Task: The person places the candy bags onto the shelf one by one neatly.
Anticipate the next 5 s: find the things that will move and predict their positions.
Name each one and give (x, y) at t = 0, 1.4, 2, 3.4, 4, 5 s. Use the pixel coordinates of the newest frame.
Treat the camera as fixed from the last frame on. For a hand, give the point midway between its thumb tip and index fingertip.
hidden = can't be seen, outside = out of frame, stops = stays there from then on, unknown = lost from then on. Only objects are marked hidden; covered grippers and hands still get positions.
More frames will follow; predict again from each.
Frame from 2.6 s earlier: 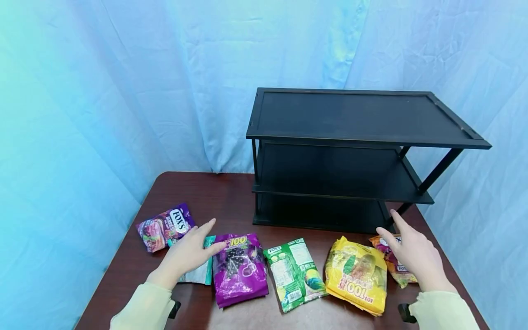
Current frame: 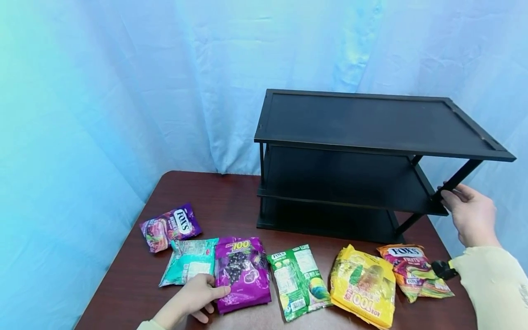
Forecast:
purple blackcurrant gummy candy bag: (243, 274) (240, 271) (234, 264) (233, 250) (243, 250) (250, 255)
left hand: (226, 288) (221, 280) (214, 266) (222, 251) (232, 255) (246, 285)

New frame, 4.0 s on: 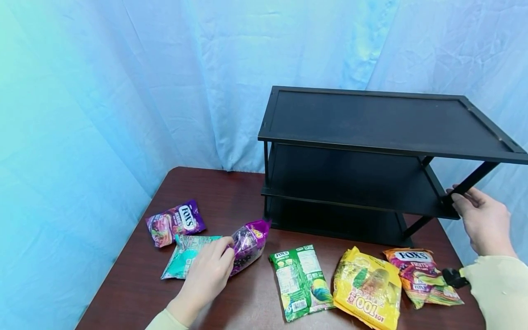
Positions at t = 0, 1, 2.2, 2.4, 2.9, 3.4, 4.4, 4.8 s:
left hand: (234, 253) (247, 284) (245, 281) (245, 278) (244, 274) (252, 278) (236, 240) (236, 245)

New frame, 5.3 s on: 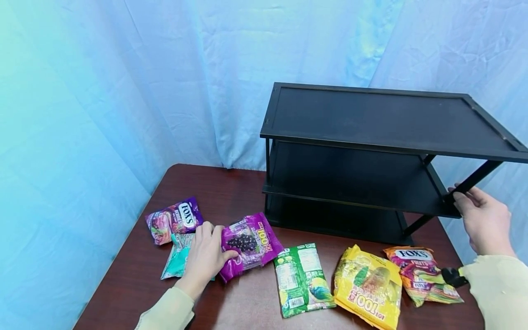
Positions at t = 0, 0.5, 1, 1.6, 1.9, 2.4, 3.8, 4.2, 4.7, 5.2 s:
purple blackcurrant gummy candy bag: (249, 246) (246, 235) (253, 241) (261, 255) (261, 253) (255, 254) (251, 256) (249, 255) (245, 246) (235, 223)
left hand: (232, 241) (234, 242) (250, 260) (258, 285) (260, 288) (246, 237) (245, 238) (244, 236) (242, 225) (228, 207)

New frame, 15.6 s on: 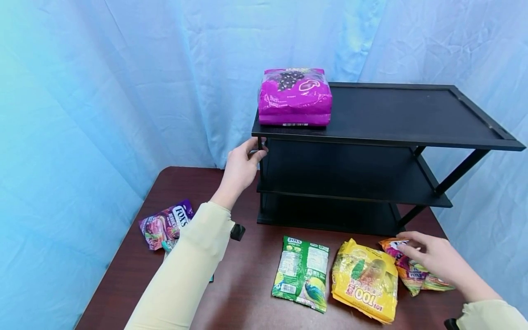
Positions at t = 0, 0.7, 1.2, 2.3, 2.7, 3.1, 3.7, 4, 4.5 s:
yellow mango gummy candy bag: (365, 280) (364, 279) (360, 281) (365, 268) (368, 250) (365, 244) (360, 251) (358, 256) (357, 258)
right hand: (397, 242) (371, 253) (364, 256) (372, 248) (380, 242) (377, 248) (371, 258) (358, 266) (354, 275)

